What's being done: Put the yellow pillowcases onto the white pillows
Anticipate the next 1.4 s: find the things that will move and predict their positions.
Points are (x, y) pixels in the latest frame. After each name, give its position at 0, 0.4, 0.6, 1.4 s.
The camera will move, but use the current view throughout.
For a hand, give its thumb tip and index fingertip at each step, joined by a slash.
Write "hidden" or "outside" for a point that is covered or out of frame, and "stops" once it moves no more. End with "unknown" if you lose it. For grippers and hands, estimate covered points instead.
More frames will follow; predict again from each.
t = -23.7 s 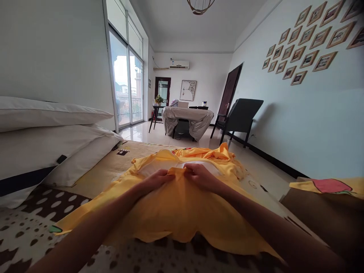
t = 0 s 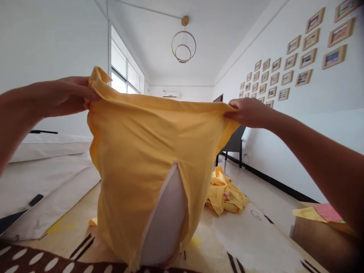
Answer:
yellow pillowcase: (154, 163) (150, 161) (147, 158) (146, 166)
white pillow: (165, 220) (152, 221) (150, 220) (146, 227)
left hand: (108, 102)/(109, 101) (112, 100)/(98, 102) (105, 97)/(83, 95) (98, 111)/(94, 107)
right hand: (225, 116)/(231, 118) (202, 121)/(196, 114) (205, 126)/(199, 119) (195, 129)/(200, 132)

